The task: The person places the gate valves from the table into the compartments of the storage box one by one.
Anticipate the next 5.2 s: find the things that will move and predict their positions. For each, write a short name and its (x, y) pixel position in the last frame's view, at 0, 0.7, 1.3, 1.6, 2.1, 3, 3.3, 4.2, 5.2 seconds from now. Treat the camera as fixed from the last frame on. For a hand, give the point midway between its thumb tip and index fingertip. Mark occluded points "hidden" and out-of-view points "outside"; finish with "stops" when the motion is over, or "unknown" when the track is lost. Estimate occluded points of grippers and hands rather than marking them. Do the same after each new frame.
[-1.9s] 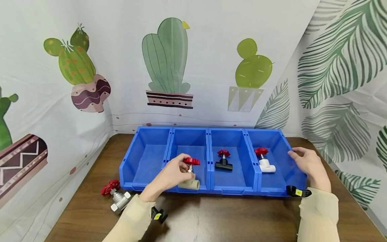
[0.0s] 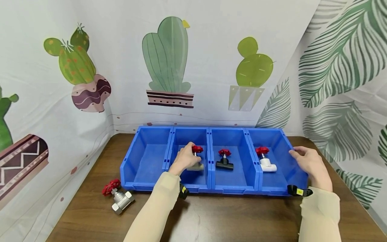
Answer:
left hand: (199, 153) (198, 154) (197, 153) (197, 153) (196, 152) (194, 151) (194, 150) (192, 149) (147, 163)

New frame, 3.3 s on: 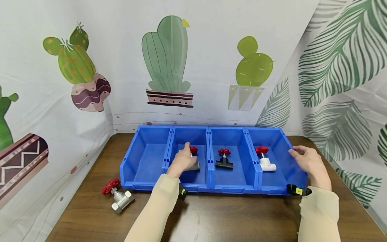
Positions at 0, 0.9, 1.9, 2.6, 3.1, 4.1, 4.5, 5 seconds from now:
left hand: (194, 150) (192, 148) (146, 163) (112, 174) (108, 181) (115, 185) stops

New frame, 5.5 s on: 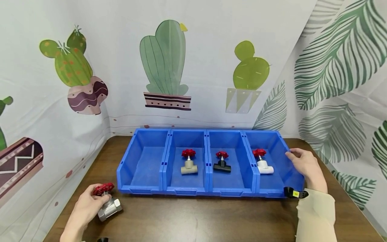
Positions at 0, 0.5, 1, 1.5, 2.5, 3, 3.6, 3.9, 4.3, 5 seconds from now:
silver metal gate valve with red handwheel: (108, 202) (103, 194) (104, 179) (122, 166) (149, 163) (152, 165) (152, 166) (152, 165) (150, 165) (149, 166)
left hand: (107, 191) (103, 183) (105, 167) (122, 155) (151, 153) (156, 156) (156, 158) (156, 157) (154, 156) (152, 157)

